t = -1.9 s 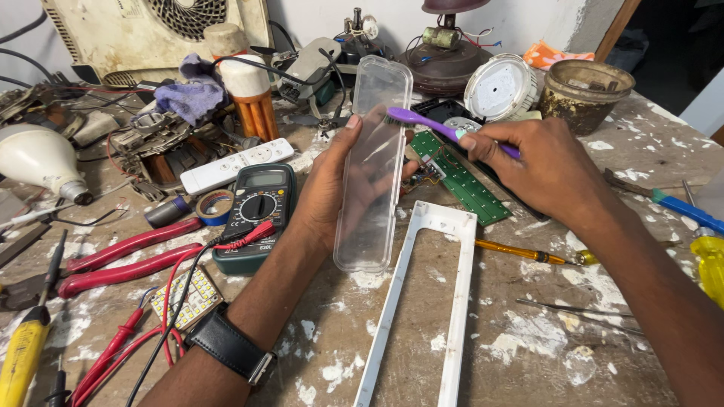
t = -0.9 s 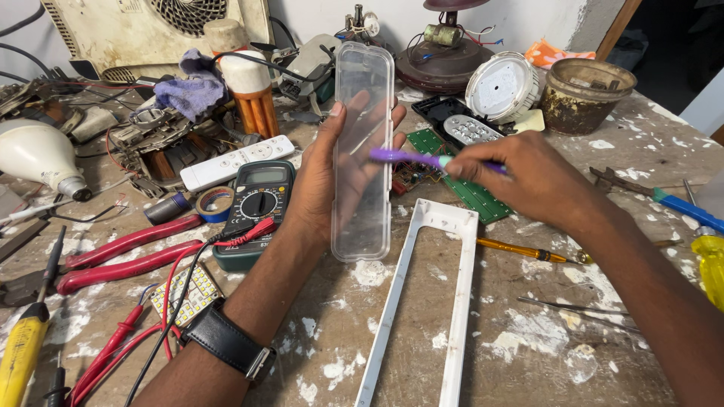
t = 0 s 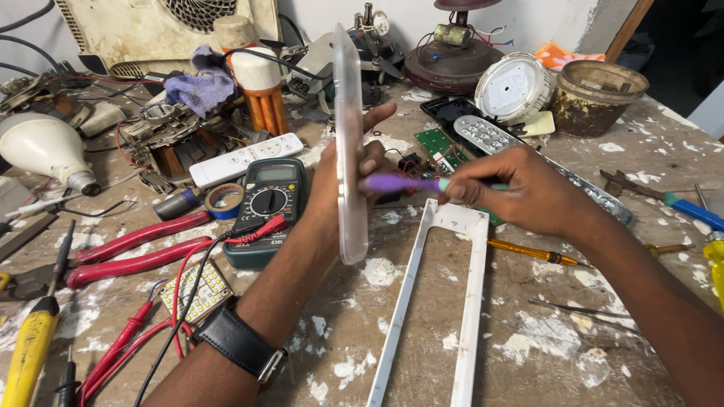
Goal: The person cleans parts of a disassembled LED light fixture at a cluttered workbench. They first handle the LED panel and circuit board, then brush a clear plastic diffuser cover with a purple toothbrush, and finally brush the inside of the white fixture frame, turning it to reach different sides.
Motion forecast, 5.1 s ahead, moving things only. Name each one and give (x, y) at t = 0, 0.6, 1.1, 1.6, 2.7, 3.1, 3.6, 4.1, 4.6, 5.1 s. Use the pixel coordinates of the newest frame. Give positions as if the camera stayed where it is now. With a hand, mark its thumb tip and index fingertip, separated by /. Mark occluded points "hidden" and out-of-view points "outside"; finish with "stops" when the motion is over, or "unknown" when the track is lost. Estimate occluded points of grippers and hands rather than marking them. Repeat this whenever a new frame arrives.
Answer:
clear plastic diffuser cover: (351, 145) (379, 158) (387, 148) (392, 154) (395, 156) (397, 153) (402, 163) (404, 162) (408, 165) (415, 168)
purple toothbrush: (437, 185) (426, 179) (428, 169) (445, 144) (462, 123) (442, 151) (476, 108) (489, 97) stops
left hand: (352, 109)/(392, 106) (344, 118)/(404, 113) (359, 110)/(404, 92) (335, 111)/(411, 107) (393, 128)/(419, 114) (401, 153)/(415, 117) (408, 162)/(429, 118) (413, 162)/(430, 118) (408, 164)/(435, 119) (422, 170)/(446, 122)
right hand: (448, 196)/(443, 198) (442, 192)/(441, 191) (440, 184)/(443, 186) (457, 158)/(457, 156) (471, 137)/(476, 150) (455, 160)/(455, 171) (484, 118)/(487, 144) (497, 107)/(497, 145) stops

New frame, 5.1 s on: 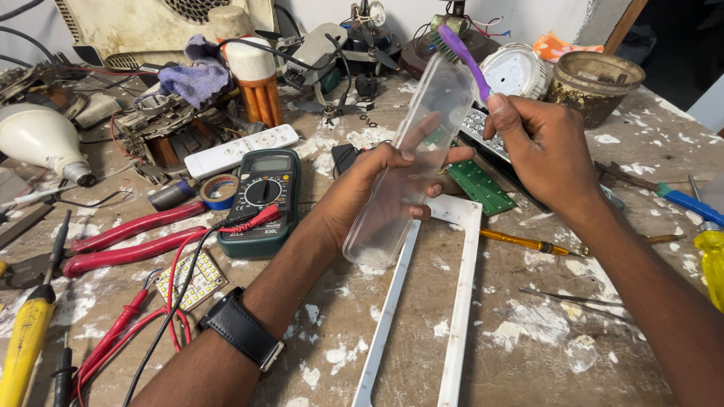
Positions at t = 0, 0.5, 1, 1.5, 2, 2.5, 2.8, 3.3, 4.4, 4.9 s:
clear plastic diffuser cover: (409, 159) (398, 146) (405, 155) (392, 144) (395, 151) (397, 155) (391, 147) (399, 153) (381, 142) (385, 144)
purple toothbrush: (484, 88) (488, 86) (487, 89) (467, 107) (467, 110) (482, 94) (466, 125) (494, 91) (455, 156) (463, 153)
left hand: (416, 161)/(442, 113) (397, 144)/(418, 94) (409, 153)/(432, 107) (381, 121)/(413, 91) (384, 129)/(419, 105) (388, 130)/(426, 107) (378, 123)/(412, 102) (388, 129)/(426, 105) (347, 102)/(399, 94) (355, 104)/(404, 96)
right hand: (492, 101)/(492, 135) (496, 98)/(494, 134) (495, 101)/(493, 136) (477, 118)/(481, 143) (477, 123)/(480, 154) (490, 108)/(491, 136) (478, 133)/(483, 150) (501, 104)/(504, 138) (465, 165)/(479, 193) (469, 162)/(483, 194)

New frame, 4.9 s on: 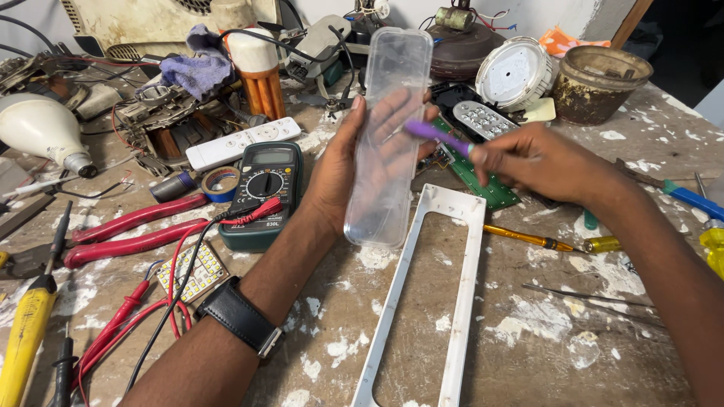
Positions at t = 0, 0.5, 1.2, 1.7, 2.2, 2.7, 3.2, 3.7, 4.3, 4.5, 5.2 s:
clear plastic diffuser cover: (388, 138) (385, 133) (366, 122) (369, 126) (366, 129) (363, 125) (375, 128) (364, 125) (365, 128) (360, 129) (345, 127)
purple toothbrush: (466, 148) (458, 174) (450, 189) (447, 171) (446, 173) (445, 193) (453, 159) (441, 203) (434, 197) (431, 201) (448, 193)
left hand: (358, 96)/(407, 90) (355, 96)/(403, 88) (326, 86)/(374, 73) (329, 90)/(378, 81) (328, 93)/(374, 86) (322, 89)/(368, 81) (336, 92)/(386, 84) (324, 91)/(371, 84) (323, 93)/(368, 81) (316, 95)/(362, 83) (296, 99)/(342, 85)
right hand: (472, 157)/(485, 190) (467, 180)/(473, 199) (464, 195)/(478, 216) (456, 182)/(468, 201) (454, 186)/(478, 202) (456, 205)/(471, 213) (461, 176)/(479, 194) (454, 213)/(455, 217) (450, 208)/(449, 212) (442, 212)/(445, 211) (456, 206)/(457, 207)

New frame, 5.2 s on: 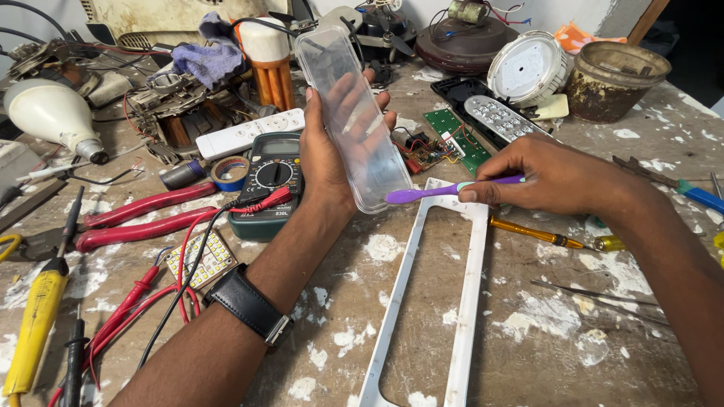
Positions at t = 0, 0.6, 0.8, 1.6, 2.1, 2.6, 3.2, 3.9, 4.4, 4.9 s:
clear plastic diffuser cover: (354, 120) (354, 123) (351, 122) (352, 123) (356, 125) (367, 119) (382, 122) (382, 123) (386, 124) (389, 128)
purple toothbrush: (456, 189) (453, 192) (458, 190) (461, 187) (435, 200) (471, 191) (478, 185) (473, 194) (475, 159) (475, 157)
left hand: (306, 90)/(352, 77) (306, 94)/(350, 80) (302, 92)/(349, 78) (306, 93)/(353, 79) (310, 97)/(357, 83) (327, 84)/(373, 75) (345, 85)/(395, 78) (344, 88)/(395, 82) (348, 85)/(406, 80) (355, 89)/(406, 85)
right hand: (464, 201)/(465, 203) (462, 204)/(472, 206) (467, 203)/(472, 200) (469, 201)/(476, 199) (444, 215)/(456, 208) (474, 205)/(491, 209) (483, 197)/(501, 210) (478, 202)/(506, 217) (480, 175)/(501, 195) (481, 169)/(496, 190)

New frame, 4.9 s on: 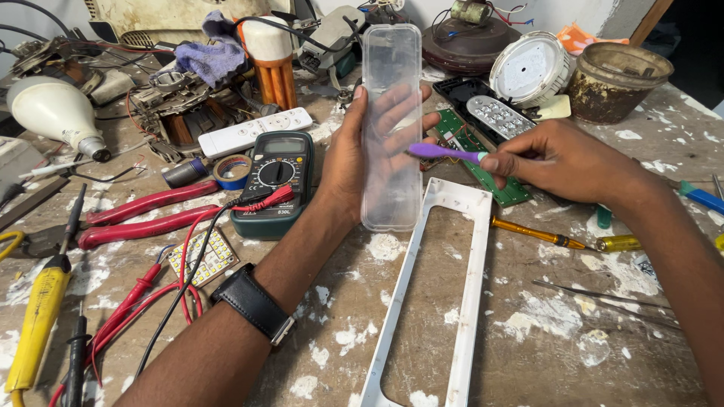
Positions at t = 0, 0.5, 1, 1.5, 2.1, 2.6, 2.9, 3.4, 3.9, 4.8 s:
clear plastic diffuser cover: (391, 128) (387, 123) (400, 125) (388, 119) (390, 119) (388, 118) (384, 114) (385, 118) (385, 117) (394, 111)
purple toothbrush: (476, 157) (473, 185) (477, 157) (471, 183) (475, 168) (478, 174) (482, 170) (480, 176) (478, 176) (470, 163)
left hand: (358, 89)/(408, 85) (346, 85)/(398, 80) (363, 85)/(417, 84) (349, 80)/(402, 75) (349, 83)/(403, 76) (348, 81)/(402, 72) (343, 77)/(396, 66) (344, 80)/(397, 71) (345, 78)/(398, 72) (355, 75)/(413, 74)
right hand: (483, 169)/(497, 190) (486, 192)/(496, 214) (485, 170)/(491, 187) (480, 191)/(492, 212) (483, 179)/(493, 199) (487, 184)/(498, 207) (488, 177)/(500, 204) (489, 183)/(497, 206) (482, 185)/(494, 204) (476, 176)/(488, 191)

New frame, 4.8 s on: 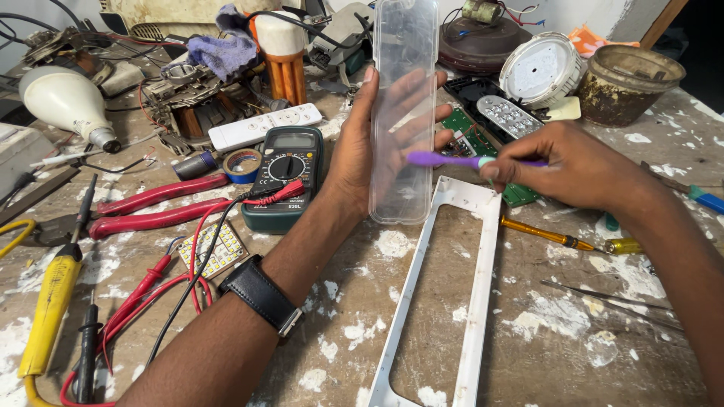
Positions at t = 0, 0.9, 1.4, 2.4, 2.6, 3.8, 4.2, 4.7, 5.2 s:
clear plastic diffuser cover: (404, 109) (433, 113) (427, 114) (420, 112) (421, 109) (419, 109) (426, 115) (422, 116) (419, 118)
purple toothbrush: (477, 163) (473, 139) (466, 147) (472, 138) (465, 159) (467, 148) (485, 123) (503, 98) (503, 97)
left hand: (366, 72)/(423, 72) (398, 80)/(451, 65) (379, 75)/(445, 76) (393, 85)/(436, 82) (404, 84)/(440, 83) (414, 101)/(424, 81) (425, 117)/(426, 88) (422, 113)/(416, 85) (421, 112)/(416, 90)
right hand: (483, 176)/(495, 192) (486, 152)/(499, 170) (479, 160)/(479, 161) (482, 156)/(485, 164) (475, 174)/(480, 179) (477, 163)/(479, 162) (493, 140)/(494, 147) (506, 114)/(507, 123) (510, 112)/(520, 125)

